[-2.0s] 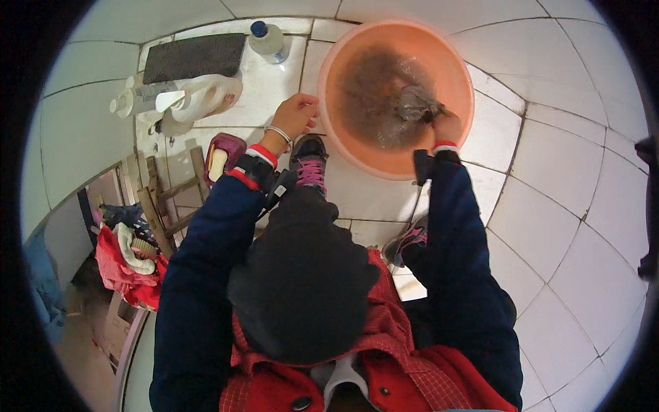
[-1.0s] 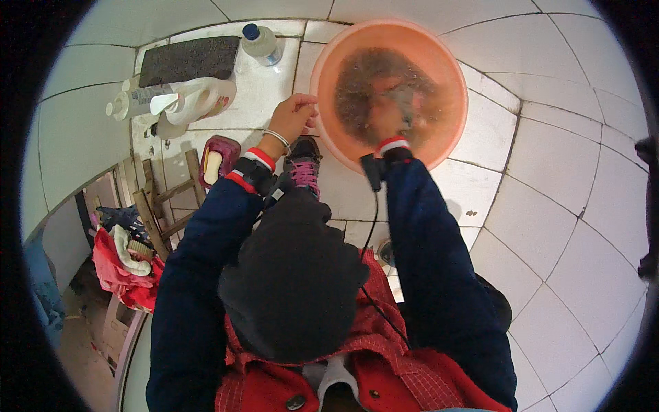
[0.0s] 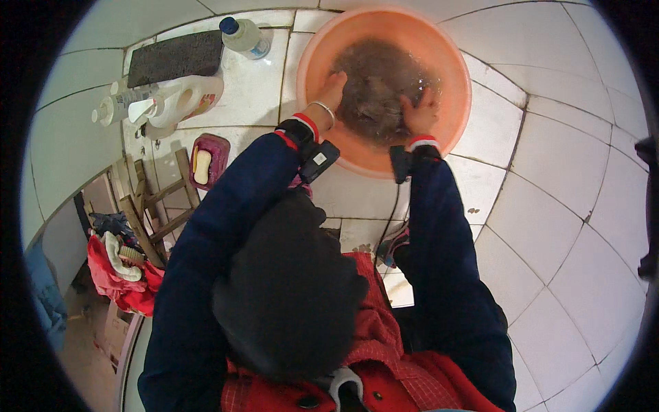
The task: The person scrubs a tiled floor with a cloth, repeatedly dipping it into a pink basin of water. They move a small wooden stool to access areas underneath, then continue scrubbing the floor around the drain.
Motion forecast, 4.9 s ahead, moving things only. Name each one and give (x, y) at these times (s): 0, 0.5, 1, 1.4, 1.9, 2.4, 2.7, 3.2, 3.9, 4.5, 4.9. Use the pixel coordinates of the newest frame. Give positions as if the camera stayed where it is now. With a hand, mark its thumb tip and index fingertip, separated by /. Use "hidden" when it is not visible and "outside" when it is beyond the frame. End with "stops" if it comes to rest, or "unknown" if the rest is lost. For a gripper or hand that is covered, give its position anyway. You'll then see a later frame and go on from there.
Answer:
grey cleaning cloth: (376, 98) (346, 83) (355, 96) (360, 81) (354, 86) (377, 89) (348, 84) (363, 89) (360, 101) (378, 85) (352, 89)
left hand: (346, 72)/(344, 77) (359, 76)/(359, 80) (341, 70)/(349, 83) (364, 86)/(362, 89) (339, 64)/(355, 72) (355, 81)/(349, 87) (340, 69)/(355, 76) (345, 65)/(367, 69) (347, 82)/(362, 86) (370, 82)/(370, 82) (349, 73)/(355, 70)
right hand: (402, 97)/(426, 89) (351, 81)/(357, 80) (351, 87)/(366, 81) (365, 77)/(373, 73) (347, 83)/(350, 78) (402, 86)/(420, 76) (343, 92)/(346, 89) (361, 93)/(362, 73) (359, 78)/(357, 76) (388, 93)/(388, 84) (350, 100)/(343, 76)

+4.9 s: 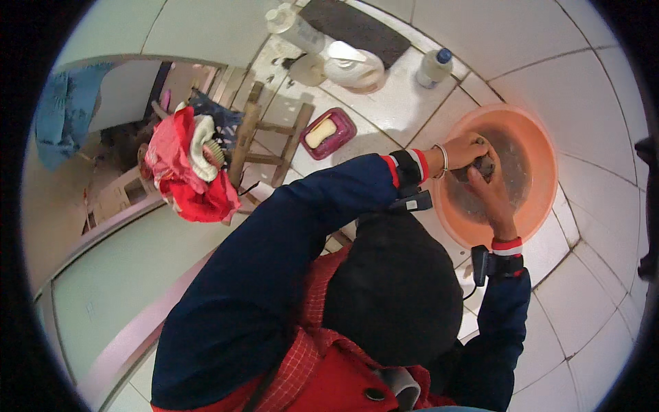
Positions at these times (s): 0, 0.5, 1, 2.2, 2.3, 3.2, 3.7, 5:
grey cleaning cloth: (482, 165) (482, 190) (391, 99) (547, 283) (546, 277) (524, 300) (532, 265) hidden
purple soap dish with soap bar: (327, 133) (336, 127) (338, 130) (545, 205) (553, 215) stops
white detergent jug with pump: (354, 68) (354, 68) (354, 68) (569, 268) (567, 265) (576, 257) stops
clear bottle with blue cap: (435, 68) (435, 68) (435, 68) (435, 68) (435, 68) (435, 68) (435, 68) (464, 77)
tall white bottle: (295, 29) (295, 29) (295, 29) (295, 29) (295, 29) (295, 29) (295, 29) (340, 20)
left hand: (488, 153)/(489, 152) (341, 145)/(326, 107) (338, 154)/(331, 110) (524, 202)/(574, 197) (537, 217)/(576, 205) (551, 231)/(563, 217) (382, 64)/(361, 46) (335, 14)/(300, 7)
right hand: (478, 172)/(481, 151) (499, 168)/(490, 159) (372, 77)/(373, 50) (567, 274)/(569, 273) (565, 271)/(566, 270) (534, 290)/(537, 281) (543, 233)/(536, 233) (463, 73)/(470, 66)

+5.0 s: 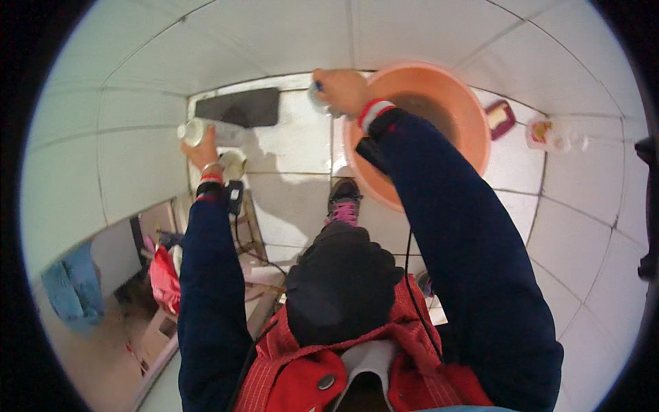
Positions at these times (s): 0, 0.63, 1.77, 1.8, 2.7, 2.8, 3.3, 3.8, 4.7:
grey cleaning cloth: hidden (400, 123) (539, 214) (539, 213) (511, 190) (512, 185) (470, 178) (298, 165) (364, 176)
clear bottle with blue cap: (320, 97) (382, 95) (544, 190) (544, 189) hidden hidden hidden hidden (471, 167)
tall white bottle: (211, 133) (258, 98) (539, 182) (539, 181) hidden hidden hidden hidden (452, 157)
translucent cup with steel scourer: (232, 164) (232, 164) (232, 164) (232, 164) (231, 165) (231, 164) (216, 149) (241, 142) (339, 146)
left hand: (209, 125)/(185, 136) (257, 100)/(220, 67) (523, 188)/(534, 153) (523, 188)/(534, 151) (238, 165)/(214, 167) (239, 165)/(216, 165) (211, 151)/(219, 128) (251, 149)/(228, 109) (197, 138)/(189, 127)
right hand: (317, 94)/(319, 83) (385, 89)/(395, 72) (545, 186)/(552, 180) (545, 187)/(553, 178) (492, 159)/(488, 145) (493, 155)/(491, 142) (443, 151)/(436, 134) (264, 163)/(239, 104) (345, 154)/(336, 139)

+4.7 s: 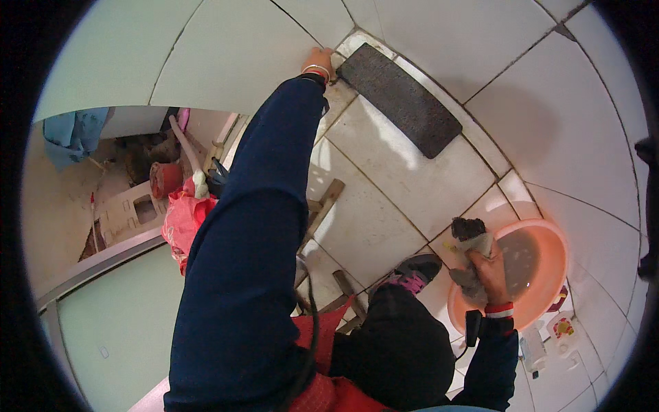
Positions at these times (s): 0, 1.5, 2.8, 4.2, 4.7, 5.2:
grey cleaning cloth: (468, 284) (478, 283) (494, 296) (488, 306) (513, 307) (561, 336)
translucent cup with steel scourer: (473, 240) (482, 241) (492, 260) (501, 275) (523, 283) (577, 313)
small white cup: (336, 60) (231, 110) hidden hidden hidden hidden
dark grey flat mop pad: (402, 98) (402, 98) (402, 98) (419, 100) (354, 75) (130, 152)
left hand: (332, 71)/(332, 52) (226, 95)/(236, 113) (169, 96)/(171, 93) (421, 99)/(405, 99) (358, 57)/(370, 70) (137, 136)/(146, 123)
right hand: (472, 252)/(474, 230) (485, 252)/(487, 239) (499, 264)/(505, 242) (500, 287)/(507, 265) (528, 288)/(536, 268) (585, 312)/(590, 290)

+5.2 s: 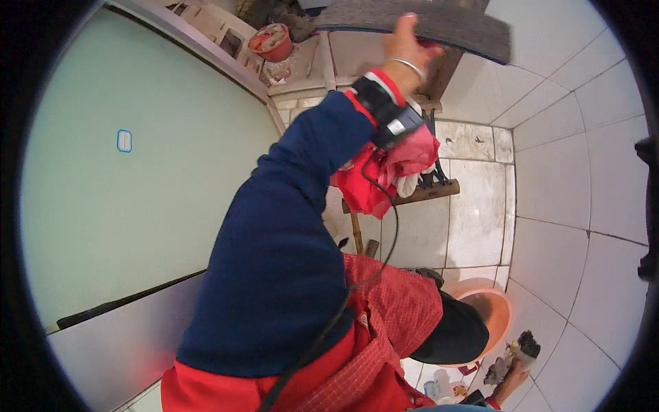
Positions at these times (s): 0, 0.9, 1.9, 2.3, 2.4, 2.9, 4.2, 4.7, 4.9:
translucent cup with steel scourer: (525, 350) (524, 343) (522, 339) (523, 341) (524, 341) (522, 340) (516, 343) (519, 338) (522, 338)
dark grey flat mop pad: (414, 26) (314, 108) (342, 75) (323, 52) (315, 50) (322, 84) (372, 64) (366, 67) (385, 44)
left hand: (415, 20)/(420, 22) (310, 97)/(314, 106) (342, 63)/(344, 75) (323, 41)/(333, 54) (314, 42)/(322, 53) (326, 74)/(332, 87) (369, 52)/(374, 58) (350, 49)/(358, 61) (348, 22)/(346, 43)
right hand: (519, 360)/(524, 352) (518, 352)/(523, 344) (516, 351)/(522, 342) (519, 351)/(522, 344) (519, 350)/(522, 343) (517, 351)/(522, 342) (510, 354)/(515, 345) (513, 349)/(519, 340) (515, 350)/(520, 341)

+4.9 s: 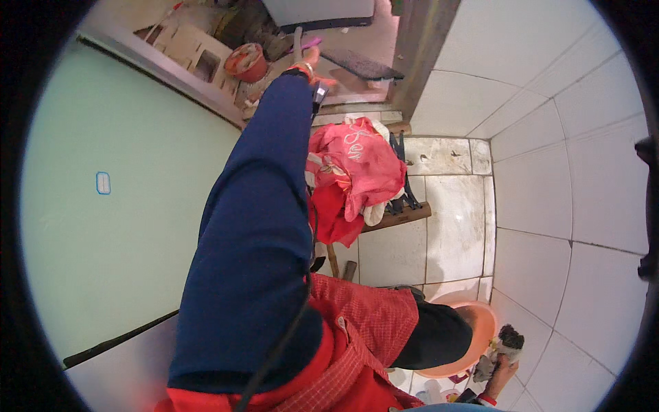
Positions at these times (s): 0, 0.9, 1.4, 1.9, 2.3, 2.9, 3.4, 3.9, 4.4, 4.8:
grey cleaning cloth: (484, 368) (493, 318) (468, 341) (430, 361) (420, 372) (450, 369) (488, 260) (481, 221) (470, 212) (484, 198)
translucent cup with steel scourer: (509, 343) (525, 299) (504, 312) (476, 302) (443, 363) hidden hidden hidden hidden hidden
left hand: (320, 50)/(320, 70) (532, 302)/(542, 274) (508, 315)/(513, 295) (484, 310)/(487, 295) (469, 364)/(468, 349) (461, 313)/(464, 303) (490, 245)/(485, 243) (439, 197)/(434, 175) (413, 200)/(408, 177) (417, 206)/(413, 183)
right hand: (502, 355)/(507, 346) (514, 311)/(520, 301) (495, 326)/(512, 315) (463, 358)/(463, 350) (448, 366)/(457, 360) (476, 371)/(472, 364) (510, 278)/(497, 279) (469, 256)/(478, 252) (455, 228)/(462, 218) (470, 202)/(479, 194)

